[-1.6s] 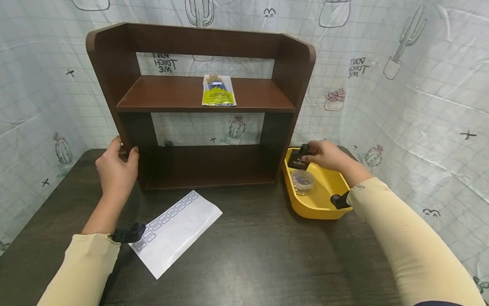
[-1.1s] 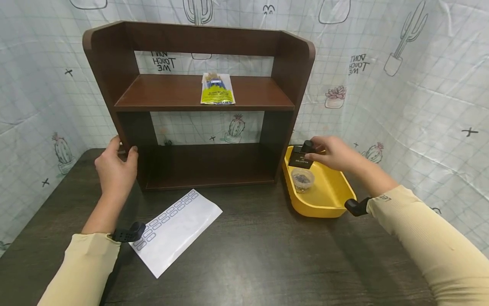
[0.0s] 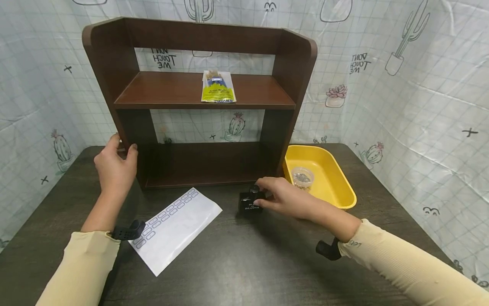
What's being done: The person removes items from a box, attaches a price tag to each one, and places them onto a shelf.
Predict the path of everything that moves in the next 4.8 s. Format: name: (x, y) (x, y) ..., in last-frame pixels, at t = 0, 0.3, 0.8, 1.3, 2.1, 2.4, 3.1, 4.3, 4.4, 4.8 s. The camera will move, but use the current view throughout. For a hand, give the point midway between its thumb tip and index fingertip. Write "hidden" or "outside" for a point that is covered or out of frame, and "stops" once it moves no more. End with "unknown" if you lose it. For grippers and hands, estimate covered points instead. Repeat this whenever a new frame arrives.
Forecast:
white sheet of blue-bordered labels: (176, 229) (176, 229) (176, 229) (176, 229) (176, 229) (176, 229) (177, 231) (197, 145) (200, 138) (211, 133)
blue-bordered price sticker: hidden hidden hidden hidden hidden hidden hidden (210, 183) (217, 178) (232, 172)
blue-bordered price sticker: hidden hidden hidden hidden hidden hidden hidden (216, 194) (223, 189) (239, 182)
left hand: (141, 142) (141, 142) (141, 141) (143, 147) (147, 156) (149, 176) (185, 211) (191, 142) (196, 142) (237, 171)
right hand: (264, 198) (259, 202) (258, 202) (257, 202) (257, 201) (257, 201) (257, 201) (250, 179) (255, 171) (268, 159)

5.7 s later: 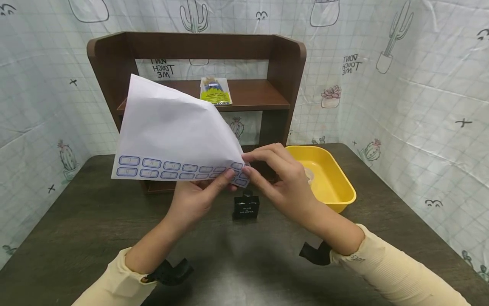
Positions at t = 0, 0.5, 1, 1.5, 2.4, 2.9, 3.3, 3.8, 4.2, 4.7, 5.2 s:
white sheet of blue-bordered labels: (180, 136) (183, 137) (188, 135) (195, 131) (185, 224) (186, 233) stops
blue-bordered price sticker: (238, 166) (239, 168) (239, 166) (243, 164) (262, 163) (259, 171) (258, 175) (251, 186) (250, 192) (247, 203) (247, 213)
blue-bordered price sticker: (246, 170) (246, 173) (246, 176) (235, 179) (166, 248) (166, 261) (164, 263) hidden hidden hidden hidden
left hand: (239, 164) (241, 168) (234, 161) (224, 165) (189, 223) (177, 239) (178, 236) (222, 204) (245, 200) (249, 200) (249, 201)
right hand: (252, 166) (254, 172) (255, 172) (259, 170) (277, 169) (274, 175) (272, 179) (266, 189) (263, 194) (261, 204) (261, 214)

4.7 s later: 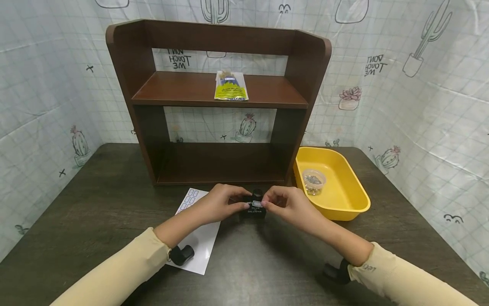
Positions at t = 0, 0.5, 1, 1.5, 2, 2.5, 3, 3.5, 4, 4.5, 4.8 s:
left hand: (259, 201) (259, 201) (259, 203) (261, 206) (261, 206) (261, 206) (260, 206) (247, 167) (144, 115) (151, 121) (150, 121)
right hand: (271, 206) (271, 216) (270, 216) (269, 216) (272, 212) (269, 204) stops

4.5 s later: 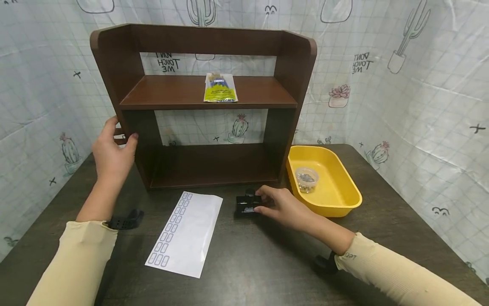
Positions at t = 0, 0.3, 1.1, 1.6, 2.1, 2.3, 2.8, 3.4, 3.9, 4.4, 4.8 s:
small black ink bottle: (247, 205) (246, 205) (233, 195) (210, 181) (200, 169) (198, 170) stops
blue-bordered price sticker: (249, 210) (248, 210) (233, 199) (211, 181) (201, 173) (198, 173) stops
right hand: (263, 203) (263, 204) (247, 193) (226, 175) (214, 165) (212, 166) (210, 167) (214, 168) (245, 187) (299, 183) (324, 172)

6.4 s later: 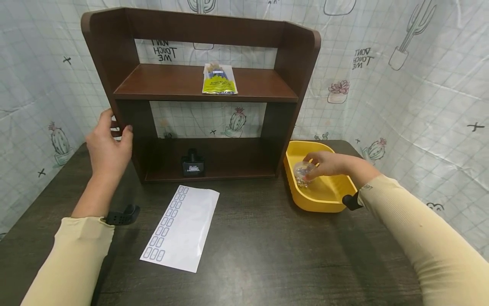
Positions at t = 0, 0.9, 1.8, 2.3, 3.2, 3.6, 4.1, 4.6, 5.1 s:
small clear tub of metal pins: (303, 173) (303, 164) (245, 207) (242, 208) stops
left hand: (134, 118) (135, 118) (135, 118) (135, 118) (135, 120) (152, 180) (186, 204) stops
right hand: (310, 171) (309, 161) (252, 206) (248, 206) stops

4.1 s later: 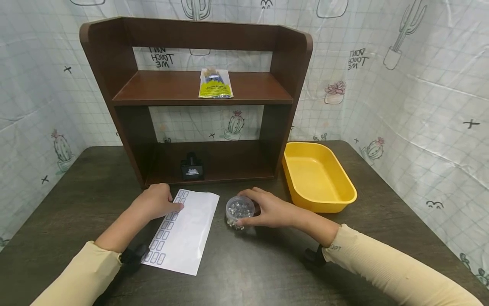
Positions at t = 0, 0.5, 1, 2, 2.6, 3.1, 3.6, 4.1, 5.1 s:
white sheet of blue-bordered labels: (182, 231) (182, 231) (179, 232) (196, 172) (201, 154) (191, 157) (185, 155) (178, 158) (179, 161)
blue-bordered price sticker: (161, 258) (161, 258) (154, 258) (205, 210) (234, 182) (232, 177) (229, 174) (230, 177) (227, 179)
left hand: (186, 207) (185, 206) (185, 207) (188, 156) (220, 171) (233, 176) (231, 174) (233, 176) (223, 171)
right hand: (246, 209) (246, 210) (245, 210) (247, 187) (249, 174) (245, 169) (245, 170) (240, 179) (243, 182)

